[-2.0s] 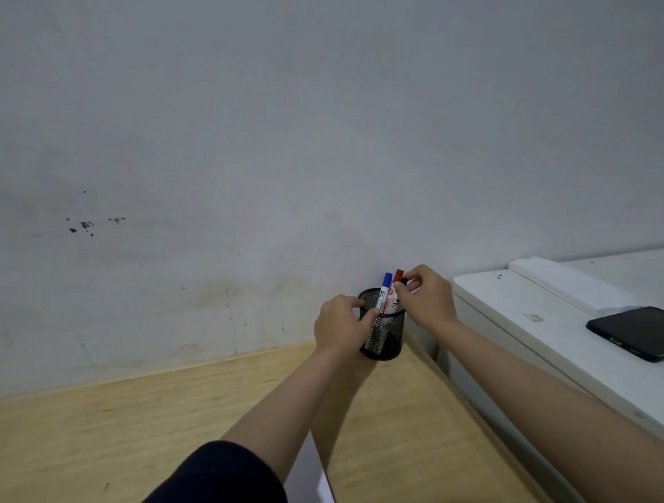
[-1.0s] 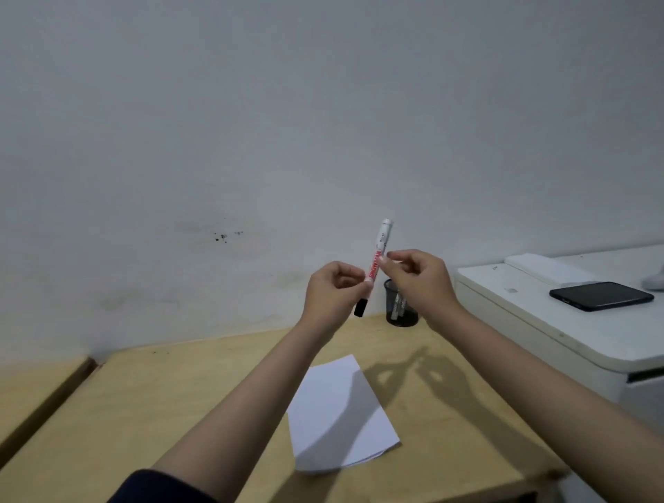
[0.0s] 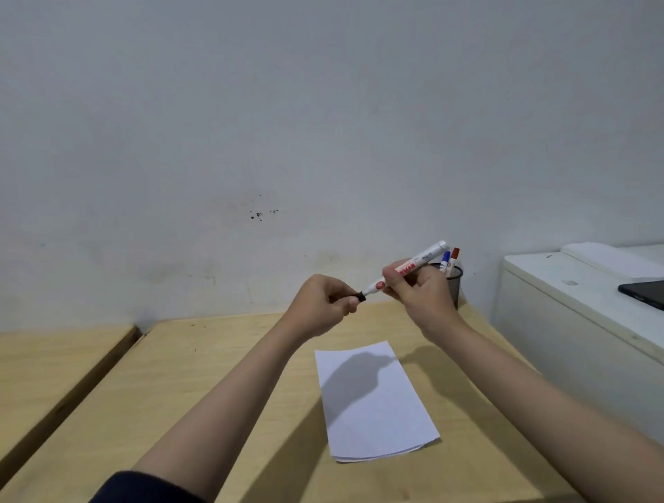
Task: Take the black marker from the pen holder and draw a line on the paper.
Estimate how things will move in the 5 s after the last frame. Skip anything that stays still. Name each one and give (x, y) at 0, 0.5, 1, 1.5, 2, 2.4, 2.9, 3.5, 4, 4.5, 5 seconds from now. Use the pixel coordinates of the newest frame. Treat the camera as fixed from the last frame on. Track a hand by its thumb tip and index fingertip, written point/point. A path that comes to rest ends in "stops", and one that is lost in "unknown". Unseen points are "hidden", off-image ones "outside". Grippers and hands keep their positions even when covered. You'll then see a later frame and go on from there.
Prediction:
black marker: (406, 268) (381, 293) (367, 310) (356, 335) (346, 334) (345, 335) (349, 333) (359, 328) (363, 329) (376, 302) (367, 294)
black marker cap: (359, 297) (303, 335) (305, 339) (305, 339) (305, 339) (305, 339) (305, 339) (314, 329) (311, 322) (320, 300) (311, 292)
left hand: (353, 301)/(359, 305) (303, 338)/(305, 328) (308, 344)/(300, 328) (326, 372)/(320, 364) (326, 372)/(319, 366) (324, 370)/(318, 362) (326, 373)/(318, 363) (306, 346)/(314, 324) (309, 324)/(319, 314) (318, 294)/(317, 294) (307, 291)/(305, 290)
right hand: (385, 269)/(385, 273) (364, 294)/(364, 295) (339, 309)/(353, 311) (325, 332)/(337, 339) (321, 332)/(335, 336) (322, 334)/(332, 338) (327, 337)/(337, 337) (334, 319)/(343, 328) (339, 316)/(349, 325) (343, 282)/(352, 296) (325, 298)/(333, 290)

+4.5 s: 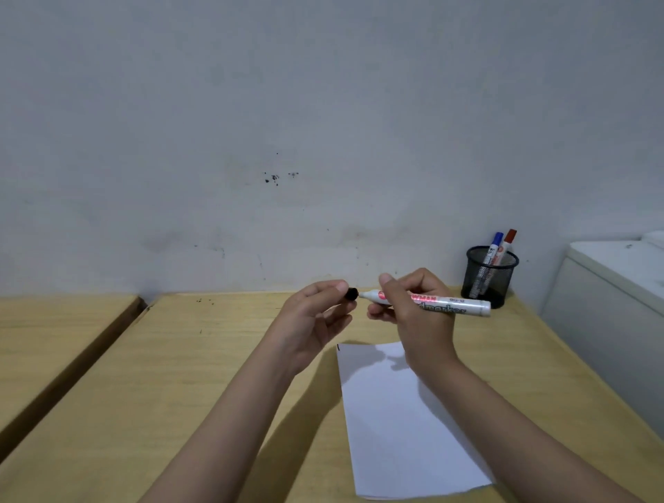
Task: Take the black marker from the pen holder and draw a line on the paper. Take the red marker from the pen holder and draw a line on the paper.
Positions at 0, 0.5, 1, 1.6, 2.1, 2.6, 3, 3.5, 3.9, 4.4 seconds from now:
black marker: (425, 302) (423, 300) (432, 294) (437, 294) (445, 281) (525, 230) (503, 262) (500, 263) stops
red marker: (497, 260) (497, 260) (497, 260) (497, 260) (497, 260) (497, 260) (497, 260) (503, 241) (488, 257) (458, 316)
black marker cap: (351, 295) (344, 292) (342, 299) (358, 298) (419, 260) (555, 197) (515, 243) stops
red marker cap: (509, 235) (509, 235) (509, 235) (509, 235) (509, 235) (509, 235) (509, 235) (514, 215) (498, 283) (398, 354)
left hand: (347, 286)/(347, 285) (339, 289)/(335, 287) (349, 304)/(345, 282) (370, 305)/(362, 290) (432, 267)/(428, 248) (493, 251)/(478, 243) (494, 256)/(476, 253) (485, 242)/(480, 265) (493, 255)/(499, 267) (439, 356)/(435, 339)
right hand: (382, 274)/(394, 294) (366, 304)/(374, 289) (400, 314)/(394, 281) (406, 305)/(403, 282) (431, 290)/(432, 260) (533, 211)/(553, 188) (496, 252)/(512, 231) (508, 219)/(512, 215) (502, 296)/(508, 272) (458, 296)/(459, 280)

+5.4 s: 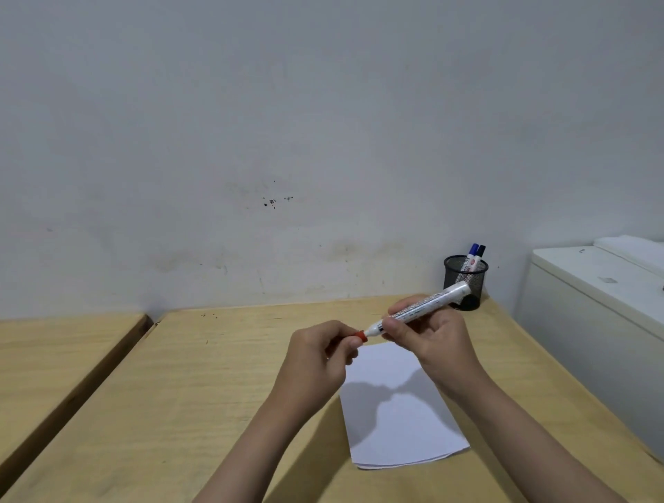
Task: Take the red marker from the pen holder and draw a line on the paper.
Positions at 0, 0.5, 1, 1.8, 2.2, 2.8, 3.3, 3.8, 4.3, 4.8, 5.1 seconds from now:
red marker: (419, 309) (419, 307) (386, 308) (364, 330) (363, 330) (374, 325) (384, 312) (404, 307) (413, 286) (392, 284) (406, 309)
red marker cap: (359, 337) (319, 330) (318, 339) (318, 339) (318, 339) (318, 339) (323, 323) (345, 317) (346, 307) (346, 300) (372, 298)
left hand: (355, 340)/(363, 343) (317, 334)/(323, 330) (316, 342)/(311, 333) (341, 370)/(338, 351) (341, 368)/(338, 348) (328, 343)/(323, 327) (324, 328)/(324, 319) (345, 324)/(345, 312) (344, 318)/(344, 303) (353, 304)/(349, 298) (378, 299)/(374, 287)
right hand: (384, 320)/(390, 315) (388, 316)/(395, 309) (356, 307)/(364, 312) (340, 331)/(351, 337) (340, 333)/(349, 336) (350, 327)/(362, 329) (354, 304)/(366, 314) (357, 299)/(375, 307) (385, 301)/(369, 289) (376, 304)/(364, 314) (390, 317)/(389, 287)

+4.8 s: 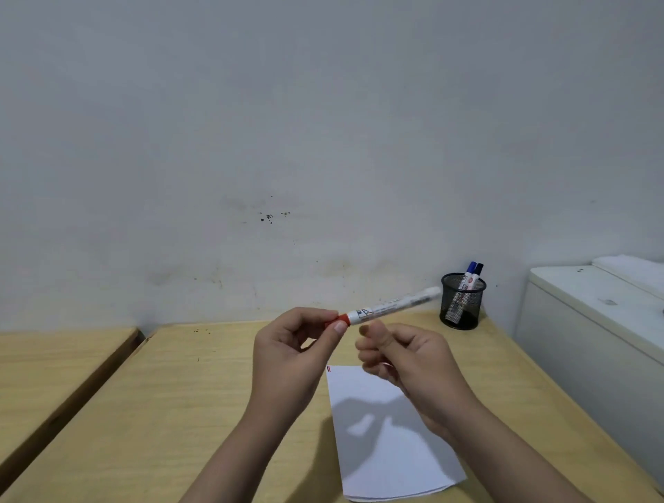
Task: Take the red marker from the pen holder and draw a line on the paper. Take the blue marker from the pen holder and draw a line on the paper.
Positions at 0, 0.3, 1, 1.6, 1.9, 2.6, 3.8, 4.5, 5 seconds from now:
red marker: (386, 308) (400, 335) (483, 266) hidden hidden (466, 290) stops
blue marker: (462, 289) (462, 289) (462, 289) (462, 289) (456, 282) (412, 282) (448, 388) (412, 365) (367, 340)
red marker cap: (338, 323) (366, 320) (494, 245) hidden hidden (468, 266) stops
blue marker cap: (472, 267) (472, 267) (472, 267) (472, 267) (459, 262) (421, 306) (297, 397) (307, 386) (309, 394)
left hand: (346, 327)/(342, 321) (372, 321)/(368, 308) (461, 284)/(452, 281) (462, 283)/(455, 279) (461, 281)/(457, 280) (417, 294)/(423, 299) (303, 399)/(310, 389) (310, 392)/(305, 365) (337, 390)/(328, 366)
right hand: (369, 329)/(357, 337) (385, 339)/(384, 308) (485, 258)/(495, 240) (465, 268)/(473, 261) (458, 265)/(461, 260) (449, 303)/(450, 286) (408, 392)/(402, 387) (370, 361)/(375, 362) (336, 342)/(347, 346)

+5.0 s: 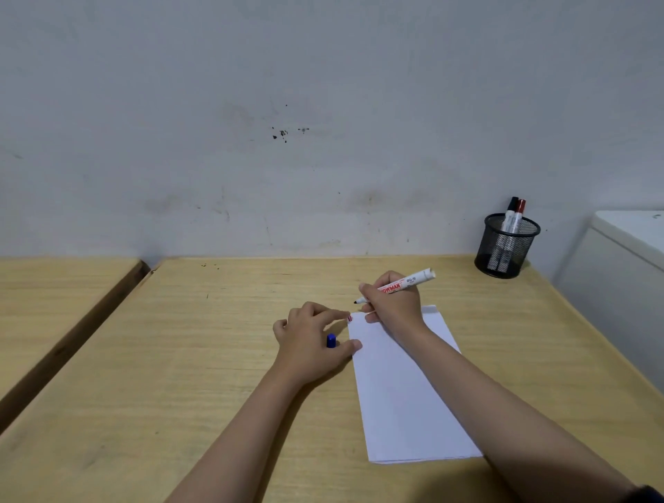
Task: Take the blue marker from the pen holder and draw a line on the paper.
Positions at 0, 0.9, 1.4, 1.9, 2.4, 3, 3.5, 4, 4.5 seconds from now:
blue marker: (396, 286) (387, 294) (398, 292) (401, 287) (379, 299) (375, 290) (364, 263) (389, 261) (576, 175)
blue marker cap: (331, 340) (331, 340) (331, 340) (326, 316) (325, 302) (328, 301) (326, 284) (364, 248) (608, 136)
left hand: (362, 339)/(352, 312) (359, 340)/(351, 320) (359, 340)/(350, 319) (326, 317)/(326, 316) (320, 308)/(320, 300) (324, 305)/(325, 296) (319, 291)/(321, 286) (367, 240)/(357, 230) (507, 217)/(488, 201)
right hand: (361, 286)/(375, 292) (359, 299)/(373, 304) (364, 291)/(379, 298) (369, 279)/(375, 281) (346, 305)/(348, 298) (345, 304)/(350, 291) (340, 281)/(341, 275) (384, 270)/(387, 250) (581, 163)/(610, 129)

